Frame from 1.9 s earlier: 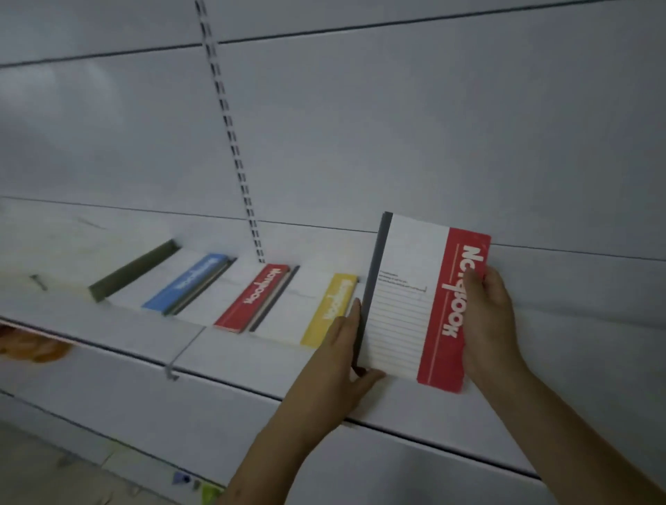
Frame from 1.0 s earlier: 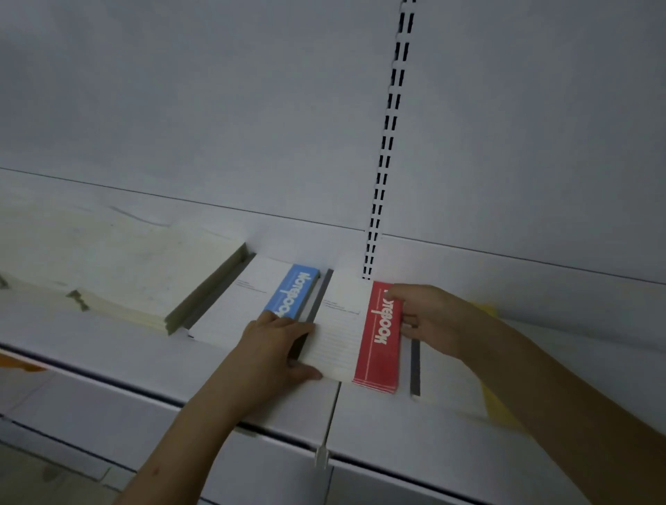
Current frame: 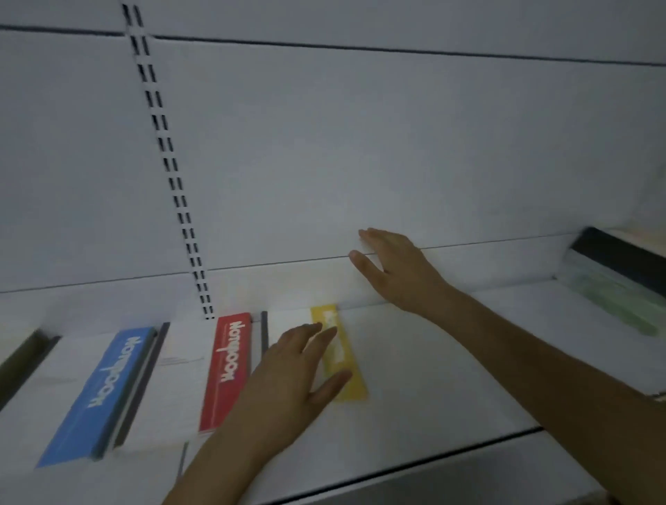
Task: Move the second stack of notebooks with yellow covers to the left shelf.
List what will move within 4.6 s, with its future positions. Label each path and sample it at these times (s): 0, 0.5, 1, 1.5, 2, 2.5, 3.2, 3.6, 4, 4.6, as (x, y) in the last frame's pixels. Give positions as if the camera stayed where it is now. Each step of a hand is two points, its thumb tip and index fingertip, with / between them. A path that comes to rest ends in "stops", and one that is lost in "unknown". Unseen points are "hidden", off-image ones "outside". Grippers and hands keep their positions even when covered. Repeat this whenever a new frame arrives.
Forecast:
stack of yellow-and-white notebooks: hidden outside outside (594, 316) (591, 335) (577, 332) (607, 317) (622, 295) (582, 306) (340, 340)
left hand: (352, 370)/(340, 320) (637, 397)/(611, 347) outside/(631, 335) (597, 321)/(573, 305) (585, 317)/(582, 315) (588, 327)/(580, 317) (587, 294)/(586, 312) (651, 290)/(635, 279) (591, 362)/(560, 313) (346, 422)/(328, 374)
right hand: (353, 253)/(362, 230) outside outside (650, 363)/(630, 324) outside outside/(658, 286) (658, 368)/(638, 348) outside (646, 273)/(646, 269) (380, 300)/(372, 285)

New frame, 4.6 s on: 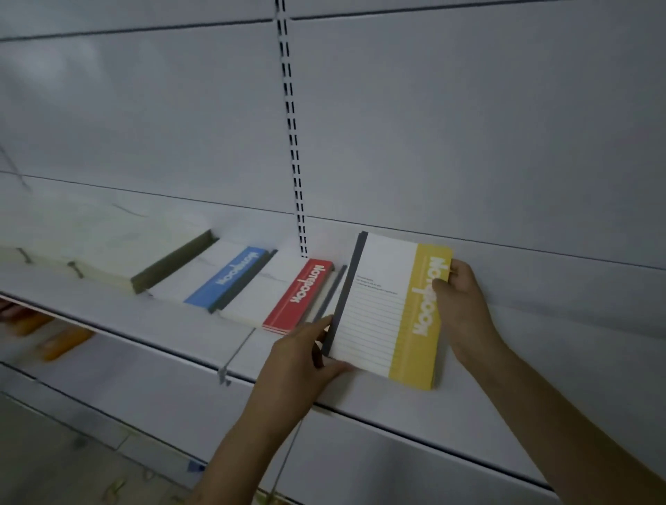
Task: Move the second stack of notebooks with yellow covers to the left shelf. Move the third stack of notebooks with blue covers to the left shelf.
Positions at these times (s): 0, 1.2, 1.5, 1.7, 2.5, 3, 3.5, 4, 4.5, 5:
stack of yellow-and-white notebooks: (390, 308) (366, 314) (355, 302) stops
left hand: (352, 364)/(349, 318) (320, 341)/(316, 297) (400, 349)/(400, 316) (533, 394)/(520, 344) outside outside outside outside outside outside
right hand: (437, 283)/(433, 264) (382, 292)/(405, 281) (468, 274)/(489, 253) (602, 289)/(626, 264) outside outside outside outside outside outside

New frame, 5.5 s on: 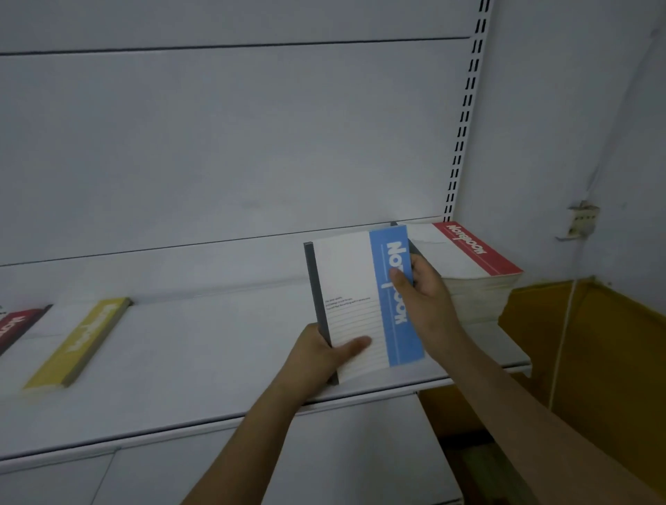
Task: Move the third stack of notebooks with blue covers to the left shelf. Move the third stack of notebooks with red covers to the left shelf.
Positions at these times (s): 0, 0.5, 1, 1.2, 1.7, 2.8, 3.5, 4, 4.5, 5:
stack of blue-and-white notebooks: (364, 302) (220, 304) outside outside outside outside stops
stack of red-and-white notebooks: (460, 250) (460, 250) (460, 250) (460, 250) (460, 250) (460, 250) (460, 250) (460, 250) (390, 270) (348, 327)
left hand: (368, 337)/(360, 317) (189, 371)/(159, 314) outside outside outside outside (228, 333)/(236, 293) (388, 330)/(377, 303) (359, 263)/(381, 269) (339, 319)/(344, 311)
right hand: (391, 267)/(388, 262) (255, 265)/(246, 260) outside outside outside outside (211, 182)/(239, 166) (457, 243)/(476, 232) (414, 275)/(421, 250) (430, 284)/(437, 259)

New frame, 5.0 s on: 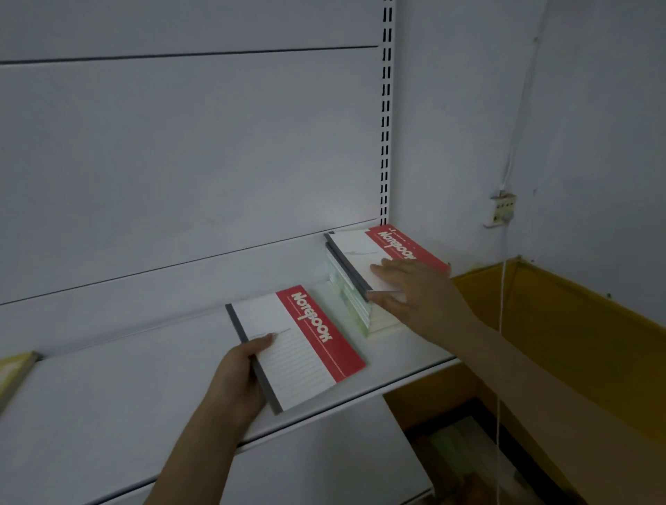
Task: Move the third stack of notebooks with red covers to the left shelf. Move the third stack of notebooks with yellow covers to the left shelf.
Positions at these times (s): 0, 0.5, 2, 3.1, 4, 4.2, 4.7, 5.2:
stack of red-and-white notebooks: (295, 346) (282, 341) (238, 309) outside outside outside outside outside
left hand: (282, 340)/(288, 330) (270, 339)/(281, 332) (217, 376)/(174, 337) outside outside outside outside (225, 363)/(234, 332)
right hand: (368, 291)/(374, 264) (277, 407)/(270, 354) (257, 274)/(251, 277) outside outside outside outside (263, 250)/(290, 229)

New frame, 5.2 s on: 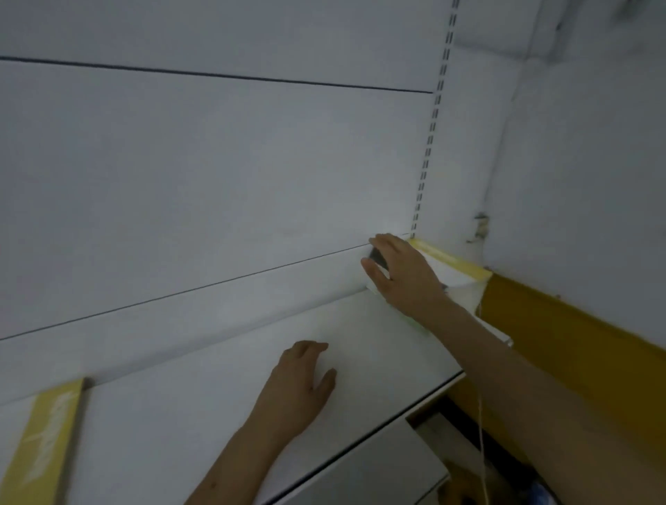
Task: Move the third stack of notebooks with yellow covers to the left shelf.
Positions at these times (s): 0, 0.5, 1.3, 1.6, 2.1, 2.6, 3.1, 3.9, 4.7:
stack of yellow-and-white notebooks: (442, 266) (429, 274) (370, 342) (370, 342) (360, 340) (373, 324) (374, 321) (140, 401) (50, 459)
left hand: (334, 365)/(328, 337) (387, 315)/(378, 313) (370, 330)/(371, 323) (363, 323)/(368, 325) (370, 331)/(368, 324) (353, 303)/(378, 311) (402, 324)/(392, 323) outside/(40, 471) outside
right hand: (365, 259)/(373, 241) (444, 297)/(433, 283) (450, 298)/(442, 285) (448, 295)/(437, 283) (430, 307)/(428, 278) (407, 377)/(387, 349) (423, 288)/(414, 267) (178, 345)/(162, 345) (25, 425)/(60, 409)

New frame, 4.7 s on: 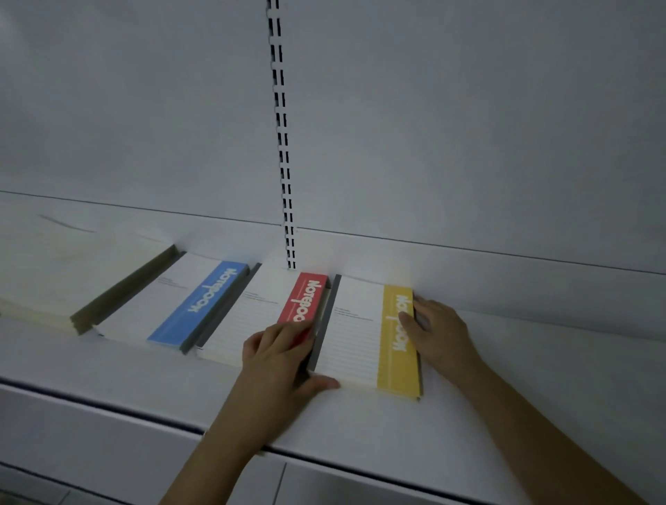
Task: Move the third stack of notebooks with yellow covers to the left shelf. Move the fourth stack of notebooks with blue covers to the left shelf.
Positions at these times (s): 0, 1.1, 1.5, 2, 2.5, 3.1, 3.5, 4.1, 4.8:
stack of yellow-and-white notebooks: (367, 335) (357, 312) stops
stack of blue-and-white notebooks: outside outside outside outside outside outside outside outside (524, 360)
left hand: (340, 378)/(324, 337) (575, 398)/(574, 355) outside outside outside outside outside outside (539, 466)/(507, 382)
right hand: (401, 309)/(400, 308) (626, 273)/(634, 244) outside outside outside outside outside outside (584, 318)/(562, 329)

